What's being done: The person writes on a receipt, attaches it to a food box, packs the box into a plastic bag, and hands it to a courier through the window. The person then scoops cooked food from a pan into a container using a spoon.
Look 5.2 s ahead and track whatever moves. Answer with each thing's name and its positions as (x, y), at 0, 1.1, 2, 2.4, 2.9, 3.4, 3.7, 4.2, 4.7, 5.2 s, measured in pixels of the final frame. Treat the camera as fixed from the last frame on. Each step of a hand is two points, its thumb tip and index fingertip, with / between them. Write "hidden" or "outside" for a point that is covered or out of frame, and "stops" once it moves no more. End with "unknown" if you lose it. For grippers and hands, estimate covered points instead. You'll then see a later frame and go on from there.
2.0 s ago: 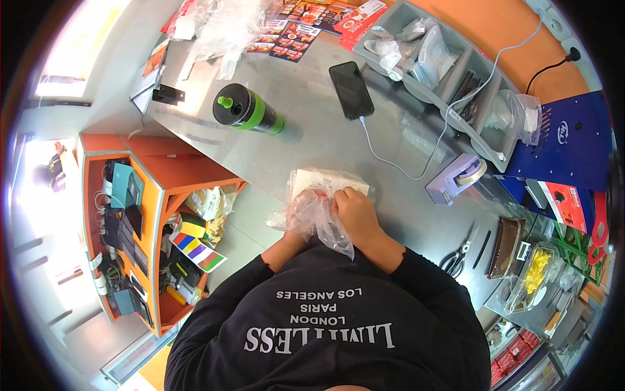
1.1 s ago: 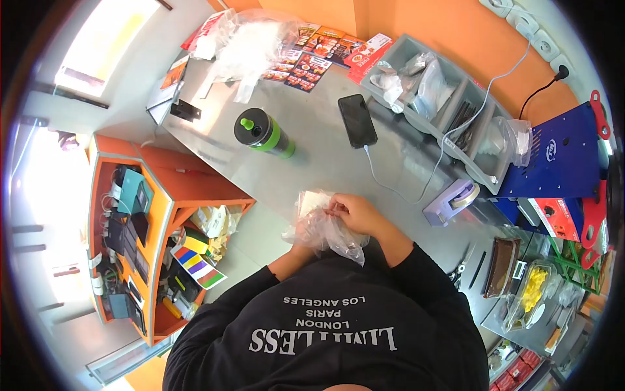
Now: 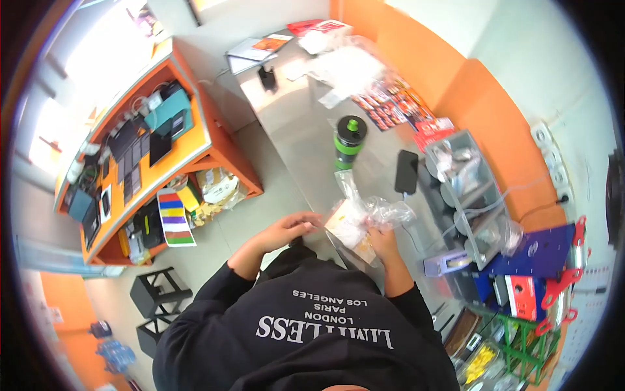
food box in clear plastic bag: (355, 221) (158, 105) (129, 53) (129, 55) (100, 65) hidden hidden hidden hidden hidden
left hand: (309, 231)/(320, 221) (117, 226)/(122, 221) (121, 228)/(128, 223) (115, 223)/(124, 223) (148, 263)/(155, 272) (201, 291)/(203, 298) (221, 307)/(220, 311) (129, 180)/(125, 174) (150, 113)/(149, 112) (152, 112)/(152, 112)
right hand: (365, 219)/(362, 215) (169, 75)/(170, 76) (128, 36)/(128, 37) (131, 41)/(131, 38) (108, 69)/(109, 60) (61, 164)/(54, 164) (77, 197)/(71, 203) (155, 101)/(149, 96) (152, 105)/(141, 104) (149, 102)/(148, 100)

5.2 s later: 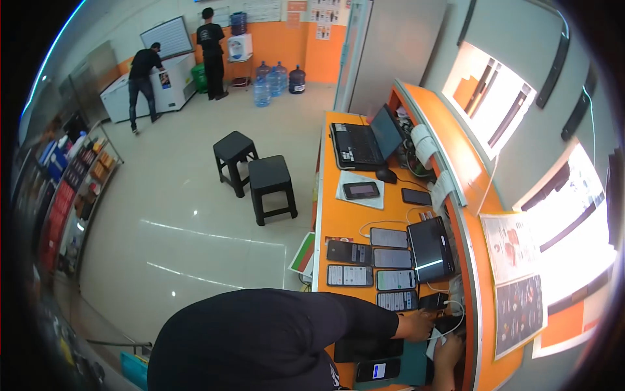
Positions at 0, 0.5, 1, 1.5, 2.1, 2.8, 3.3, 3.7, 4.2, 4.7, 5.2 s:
white printed receipt: (436, 343) (388, 378) (253, 311) (132, 232) (126, 237) (145, 223) (220, 202) (335, 189) (358, 256) (301, 290) (305, 293)
torn half of white receipt: hidden hidden hidden hidden hidden hidden (190, 214) (273, 181) (377, 165) (431, 173) (431, 172)
left hand: (426, 334)/(430, 327) (434, 341)/(439, 333) (218, 291)/(228, 282) (115, 227)/(119, 224) (114, 224)/(119, 223) (122, 219)/(123, 216) (182, 202)/(181, 196) (270, 174)/(268, 165) (382, 150)/(385, 152) (437, 161)/(436, 155) (436, 157)/(438, 155)
right hand: (438, 340)/(444, 337) (395, 384)/(402, 375) (260, 304)/(269, 304) (127, 212)/(133, 212) (112, 218)/(121, 223) (137, 200)/(151, 206) (225, 176)/(235, 187) (338, 178)/(344, 184) (369, 247)/(368, 256) (314, 291)/(309, 297) (317, 296)/(312, 303)

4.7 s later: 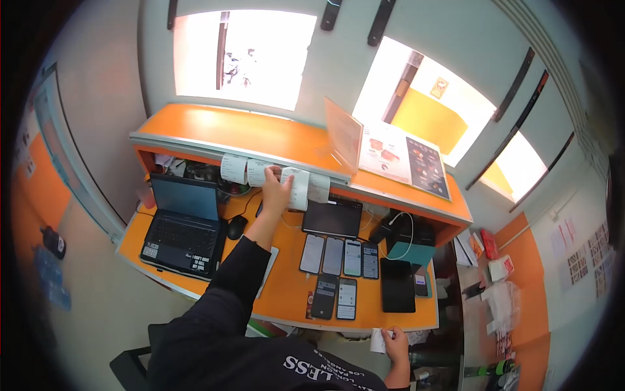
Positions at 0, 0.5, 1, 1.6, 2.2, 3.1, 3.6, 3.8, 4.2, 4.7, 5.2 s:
white printed receipt: (378, 340) (382, 337) (388, 329) (410, 331) outside hidden hidden hidden hidden hidden hidden
left hand: (291, 175)/(281, 170) (284, 172)/(280, 168) (291, 172)/(286, 170) (307, 179)/(288, 166) (325, 164)/(302, 146) unknown
right hand: (381, 330)/(383, 333) (386, 327)/(389, 331) (390, 318)/(393, 323) (416, 323)/(415, 326) outside unknown

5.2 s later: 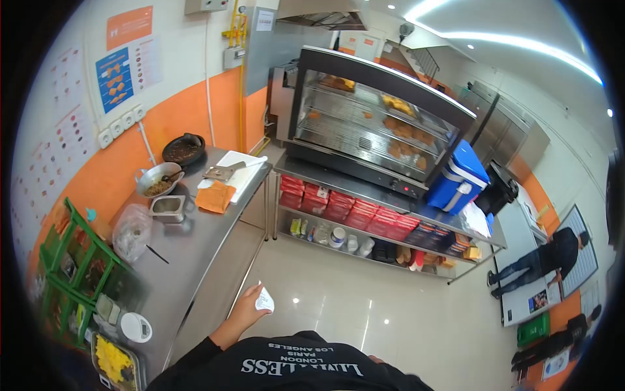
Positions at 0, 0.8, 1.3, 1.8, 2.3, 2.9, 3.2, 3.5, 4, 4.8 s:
white printed receipt: (265, 300) (202, 236) (168, 268) (160, 290) (161, 325) (162, 338) (150, 319) (138, 300) stops
white round kitchen scale: (136, 327) (136, 327) (136, 327) (136, 327) (136, 327) (136, 329) (128, 299) (122, 282) (124, 288) (125, 286)
left hand: (269, 312)/(259, 284) (209, 236)/(191, 224) (168, 268)/(152, 258) (161, 295)/(146, 288) (165, 331)/(154, 327) (167, 342)/(156, 341) (154, 325)/(143, 324) (139, 307)/(129, 304) (140, 305)/(131, 303) (147, 311)/(137, 307)
right hand: (354, 354)/(357, 355) (292, 238)/(299, 235) (262, 239)/(265, 242) (209, 243)/(206, 245) (152, 272)/(145, 273) (139, 329)/(115, 323) (128, 303)/(109, 287) (120, 286)/(104, 266) (123, 291)/(108, 272) (152, 291)/(143, 291)

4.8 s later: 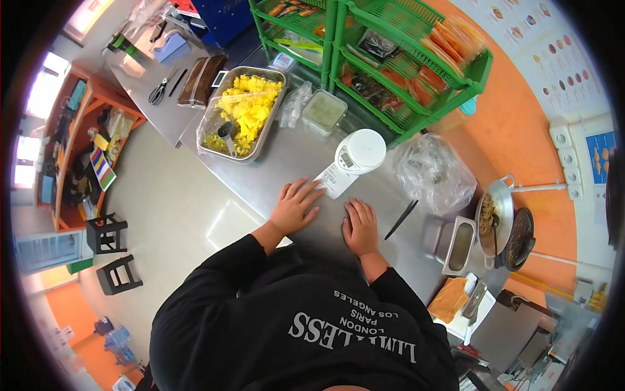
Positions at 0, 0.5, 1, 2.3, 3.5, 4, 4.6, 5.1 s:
orange cloth: (450, 299) (450, 299) (450, 299) (454, 299) (504, 263) (515, 172) (498, 186) (488, 191)
silver two-handled pan: (495, 219) (495, 219) (495, 219) (495, 219) (495, 219) (495, 219) (489, 233) (487, 237)
left hand: (315, 207)/(322, 191) (316, 207)/(322, 190) (316, 207)/(323, 193) (321, 212)/(331, 199) (516, 257)/(512, 254) (519, 177)/(519, 170) (514, 191)/(504, 193) (501, 201)/(499, 198)
right hand: (346, 219)/(347, 203) (349, 220)/(348, 204) (350, 219)/(348, 205) (449, 300)/(454, 309) (486, 309)/(488, 303) (471, 303)/(469, 299) (475, 294)/(473, 285) (483, 298)/(486, 293)

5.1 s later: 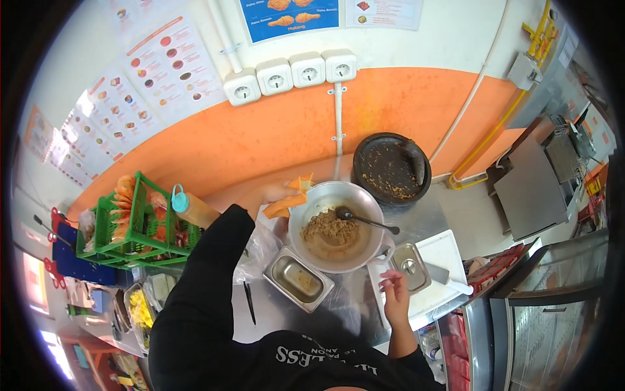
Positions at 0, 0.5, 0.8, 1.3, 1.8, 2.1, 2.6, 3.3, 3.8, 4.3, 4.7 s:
orange cloth: (289, 199) (261, 213) (228, 253) (221, 275) (229, 271) (231, 264) (234, 253) (241, 248) stops
silver two-handled pan: (336, 226) (324, 220) (297, 255) (283, 272) (287, 265) (288, 256) (291, 247) (299, 244) (304, 242) stops
black spoon: (364, 220) (344, 192) (317, 215) (301, 263) (314, 264) (306, 235) (305, 263) (338, 235) (332, 271) (329, 225) (322, 239)
left hand: (299, 194)/(304, 190) (263, 199)/(268, 195) (227, 242)/(234, 236) (217, 266)/(223, 259) (224, 262)/(230, 256) (225, 255)/(231, 248) (230, 246)/(234, 237) (236, 240)/(239, 229) stops
right hand: (385, 280)/(385, 271) (369, 215)/(366, 208) (337, 229)/(329, 226) (310, 295)/(303, 291) (320, 297)/(316, 293) (319, 274)/(310, 265) (314, 292)/(309, 288) (340, 291)/(335, 280) (336, 316)/(333, 307) (335, 286)/(328, 271) (329, 294)/(322, 280)

